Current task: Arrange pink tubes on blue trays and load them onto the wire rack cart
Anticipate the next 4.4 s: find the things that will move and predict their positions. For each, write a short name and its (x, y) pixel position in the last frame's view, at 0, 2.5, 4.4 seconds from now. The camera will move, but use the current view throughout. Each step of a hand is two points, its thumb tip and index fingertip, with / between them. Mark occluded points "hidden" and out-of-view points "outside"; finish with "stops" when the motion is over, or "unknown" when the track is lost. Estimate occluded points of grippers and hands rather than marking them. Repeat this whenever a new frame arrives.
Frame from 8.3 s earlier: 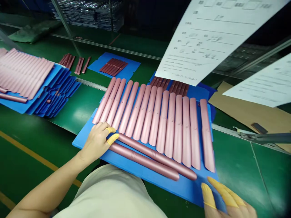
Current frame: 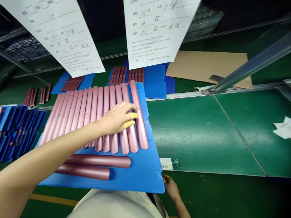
left hand: (134, 123)/(139, 119) (76, 91)/(80, 91) (110, 89)/(113, 90)

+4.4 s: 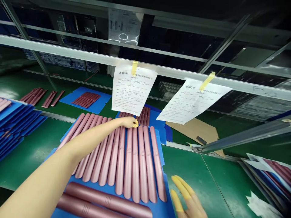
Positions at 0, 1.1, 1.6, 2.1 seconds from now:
left hand: (135, 127)/(136, 128) (143, 145)/(145, 128) (139, 125)/(141, 122) (150, 155)/(156, 148)

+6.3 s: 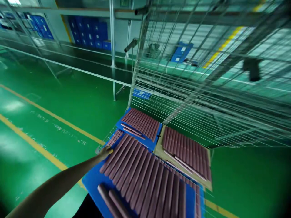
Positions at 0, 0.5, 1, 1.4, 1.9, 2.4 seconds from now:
blue tray of pink tubes: (143, 189) (124, 156) (126, 155) stops

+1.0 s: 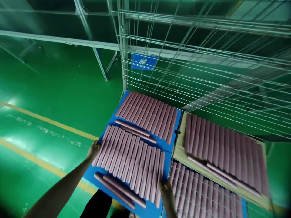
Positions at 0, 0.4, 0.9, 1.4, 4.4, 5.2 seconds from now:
left hand: (98, 145)/(98, 141) (101, 144)/(102, 138) (112, 129)/(114, 125) (120, 132)/(120, 129) unknown
right hand: (160, 181)/(164, 178) (157, 185)/(161, 180) (152, 161)/(150, 153) (139, 142)/(136, 135) unknown

